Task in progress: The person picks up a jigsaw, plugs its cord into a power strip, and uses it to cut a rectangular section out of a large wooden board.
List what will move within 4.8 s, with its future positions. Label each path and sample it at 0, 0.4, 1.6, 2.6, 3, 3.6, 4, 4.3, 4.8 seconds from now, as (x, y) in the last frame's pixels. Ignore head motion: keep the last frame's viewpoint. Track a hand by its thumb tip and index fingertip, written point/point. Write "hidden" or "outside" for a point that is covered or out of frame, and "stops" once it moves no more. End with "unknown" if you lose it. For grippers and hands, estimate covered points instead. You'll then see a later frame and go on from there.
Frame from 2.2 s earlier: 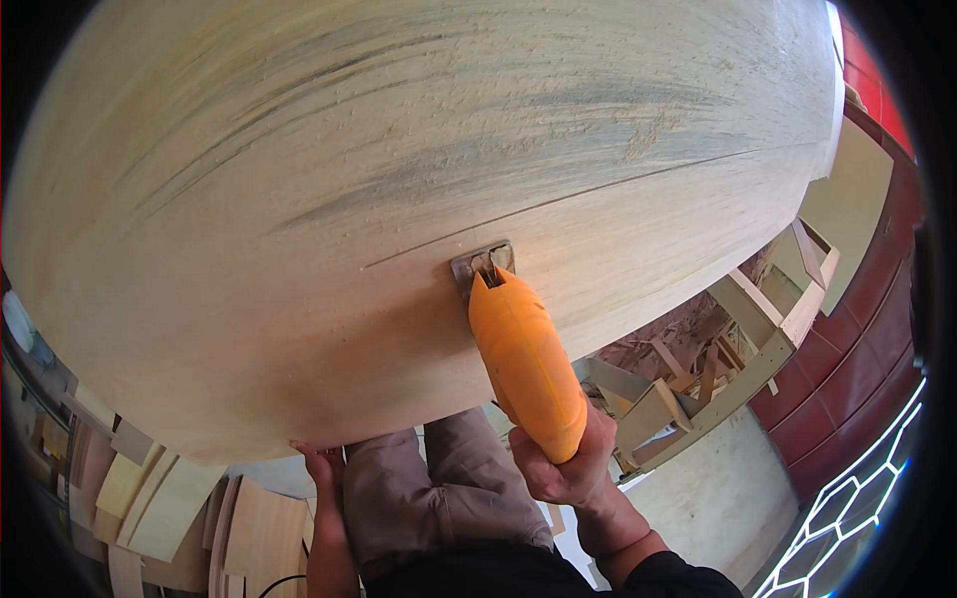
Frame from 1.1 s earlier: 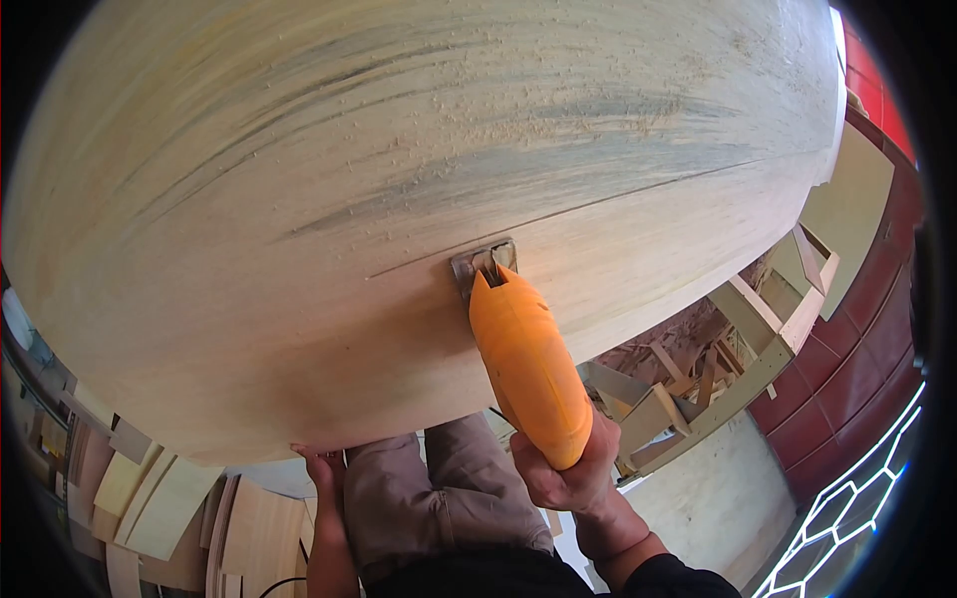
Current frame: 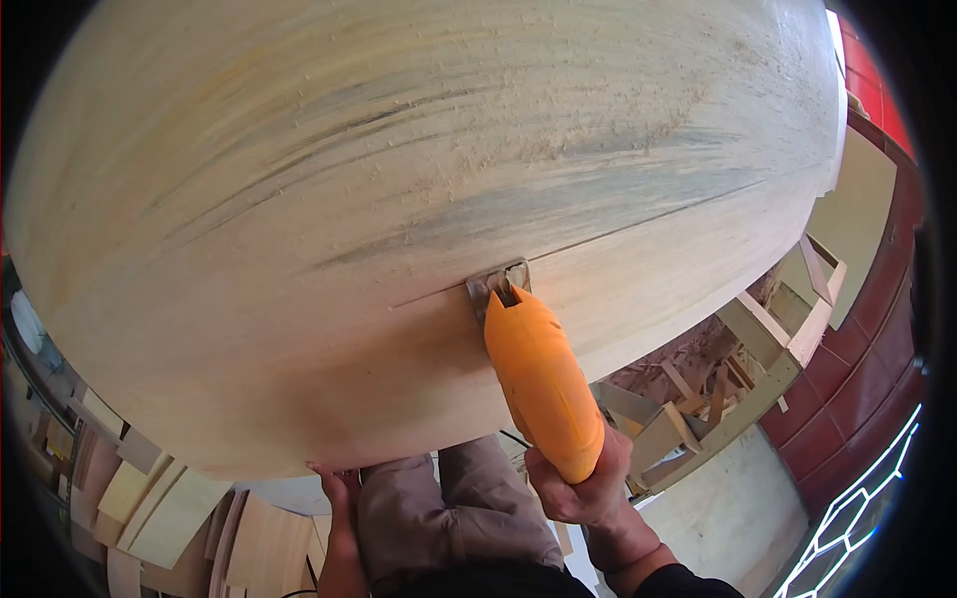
orange jigsaw: (540, 372) (540, 369) (549, 396) (608, 467) (605, 486) (602, 481) (585, 474) (591, 485) (586, 508)
large plywood sheet with dark streaks: (423, 217) (425, 217) (403, 193) (448, 121) outside hidden hidden hidden hidden
large plywood sheet with long slit: hidden hidden hidden (682, 17) (682, 17) (682, 17) (682, 17) (682, 17) (720, 41)
left hand: (305, 464)/(323, 446) (305, 464)/(322, 446) (304, 466)/(323, 445) (287, 465)/(297, 442) (262, 471)/(264, 437) unknown
right hand: (527, 459)/(546, 427) (529, 457)/(548, 426) (542, 472)/(552, 443) (604, 488)/(604, 475) (606, 497)/(604, 486) (602, 500)/(599, 486) (587, 498)/(588, 478) (588, 510)/(590, 492) (587, 523)/(588, 510)

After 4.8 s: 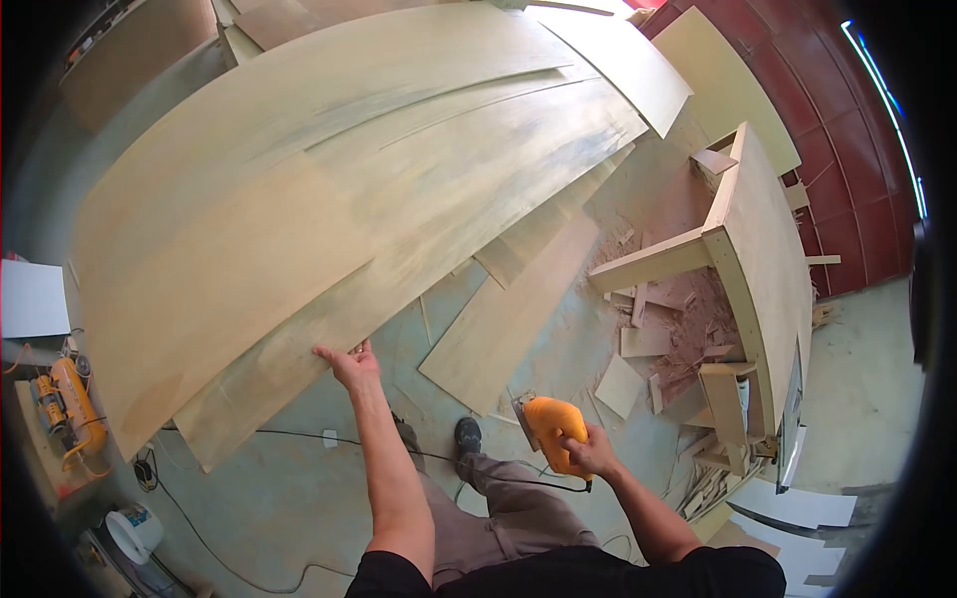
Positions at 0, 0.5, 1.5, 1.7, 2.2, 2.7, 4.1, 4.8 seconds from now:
orange jigsaw: (553, 432) (570, 428) (540, 440) (537, 434) (532, 428) stops
large plywood sheet with dark streaks: (284, 142) (276, 199) (278, 311) (281, 311) (280, 319) (277, 339) stops
large plywood sheet with long slit: (401, 202) (393, 261) (432, 347) (429, 347) (426, 351) (425, 358) stops
left hand: (310, 351)/(327, 331) (308, 441)/(322, 421) (343, 514)/(355, 506) (343, 516)/(356, 508) stops
right hand: (562, 440)/(562, 435) (580, 437)/(579, 432) (558, 463)/(557, 454) (556, 457)/(554, 448) (548, 449)/(547, 440) (545, 454)/(545, 445) (543, 450)/(544, 442) (538, 447)/(540, 441)

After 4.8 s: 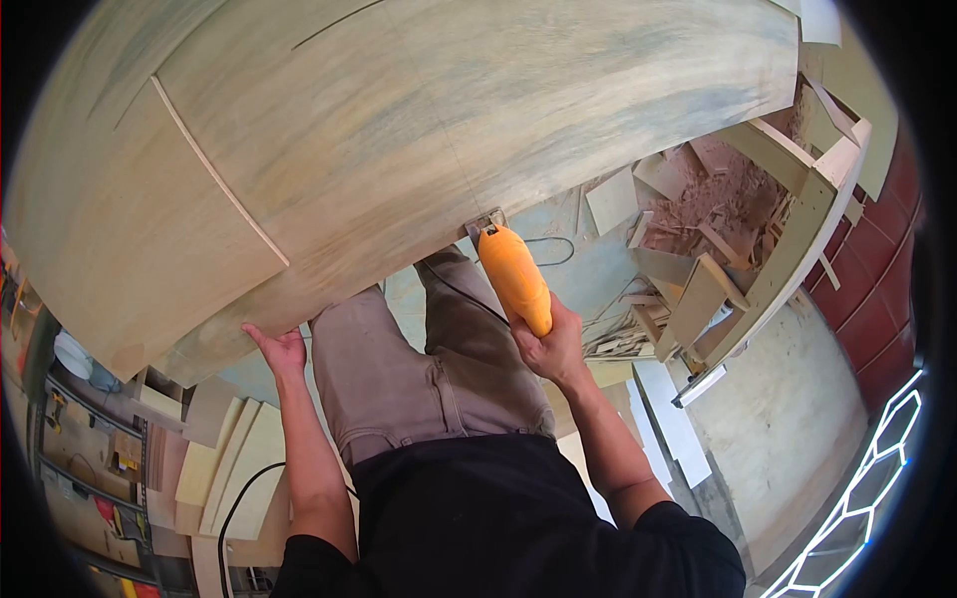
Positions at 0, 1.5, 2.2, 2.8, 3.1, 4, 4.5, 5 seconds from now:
orange jigsaw: (513, 275) (507, 264) (503, 258) (501, 254) (501, 253) (497, 243) (496, 239) (495, 234)
right hand: (517, 316)/(524, 304) (511, 306)/(521, 300) (508, 302)/(517, 292) (506, 299)/(513, 290) (505, 296)/(513, 288) (503, 293)/(512, 281) (501, 287)/(510, 275) (500, 281)/(508, 269)

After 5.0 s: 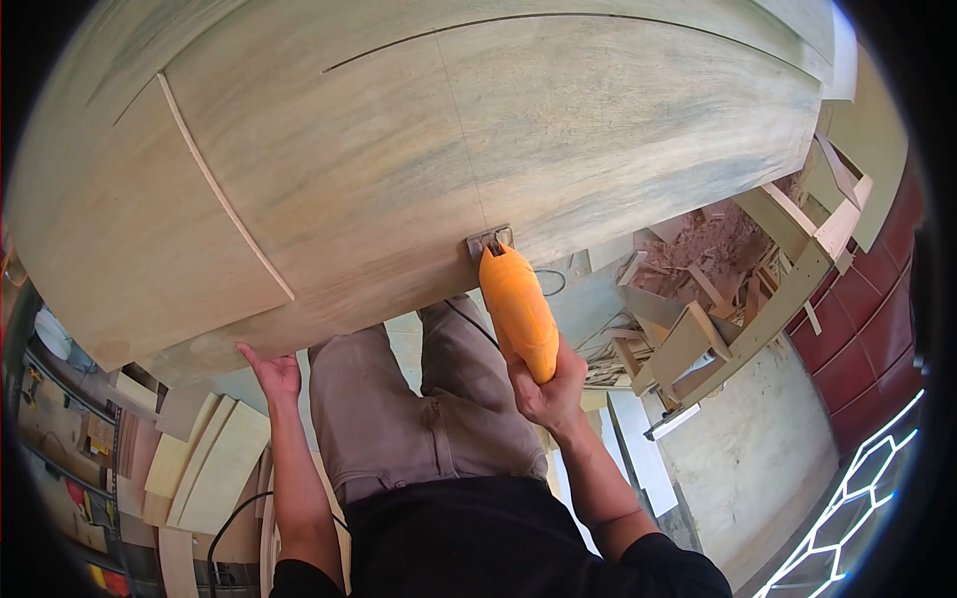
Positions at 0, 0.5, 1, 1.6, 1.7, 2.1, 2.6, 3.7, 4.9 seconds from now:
orange jigsaw: (516, 306) (516, 306) (516, 303) (516, 298) (515, 297) (514, 293) (514, 287) (510, 274) (510, 258)
right hand: (516, 355)/(526, 344) (517, 357)/(527, 344) (516, 351)/(527, 342) (514, 348)/(526, 338) (514, 348)/(526, 336) (515, 347)/(526, 333) (513, 342)/(525, 329) (510, 333)/(524, 318) (509, 324)/(520, 303)

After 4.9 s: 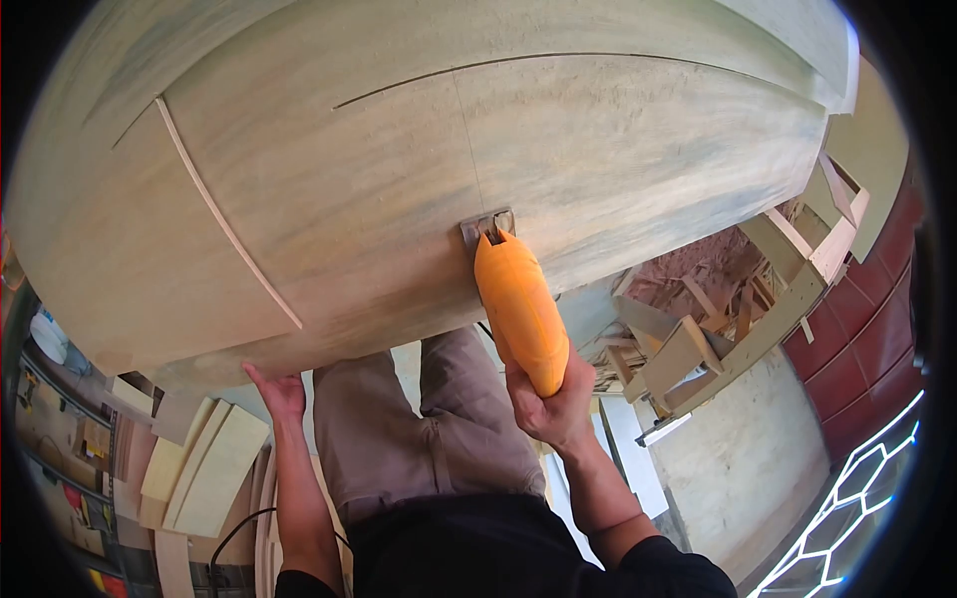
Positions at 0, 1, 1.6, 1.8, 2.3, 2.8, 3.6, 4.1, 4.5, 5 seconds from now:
orange jigsaw: (517, 305) (516, 302) (516, 293) (516, 290) (515, 285) (514, 277) (515, 270) (514, 268) (515, 262) (515, 254)
large plywood sheet with dark streaks: (133, 97) (139, 90) (141, 87) (143, 85) (149, 82) (150, 85) (152, 84) (153, 81) (155, 85) (160, 88)
large plywood sheet with long slit: (407, 138) (408, 143) (407, 149) (408, 150) (409, 151) (409, 154) (410, 156) (410, 155) (413, 157) (414, 164)
right hand: (514, 368)/(525, 349) (510, 363)/(526, 346) (510, 360)/(525, 342) (511, 358)/(525, 340) (510, 357)/(523, 336) (508, 353)/(522, 329) (508, 348)/(523, 322) (505, 342)/(522, 315) stops

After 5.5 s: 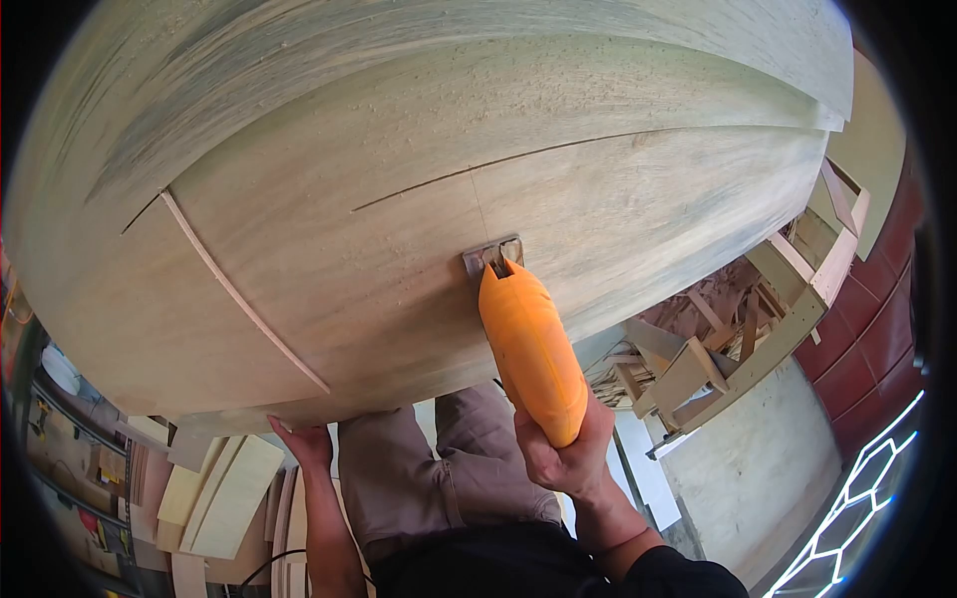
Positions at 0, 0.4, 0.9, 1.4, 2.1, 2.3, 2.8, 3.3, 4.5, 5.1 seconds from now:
orange jigsaw: (529, 344) (529, 341) (532, 349) (531, 348) (527, 335) (526, 332) (527, 325) (526, 318) (524, 299) (524, 289)
large plywood sheet with dark streaks: (165, 145) (166, 143) (169, 141) (169, 144) (175, 147) (177, 148) (184, 146) (186, 147) (197, 149) (203, 149)
large plywood sheet with long slit: (425, 221) (424, 220) (424, 219) (427, 221) (430, 224) (430, 226) (430, 233) (434, 235) (434, 245) (432, 249)
right hand: (519, 420)/(534, 395) (518, 418)/(536, 391) (526, 427)/(539, 395) (530, 423)/(538, 393) (517, 414)/(533, 384) (516, 414)/(533, 383) (516, 412)/(534, 381) (515, 407)/(534, 375) (512, 398)/(535, 364) (527, 391)/(528, 357)

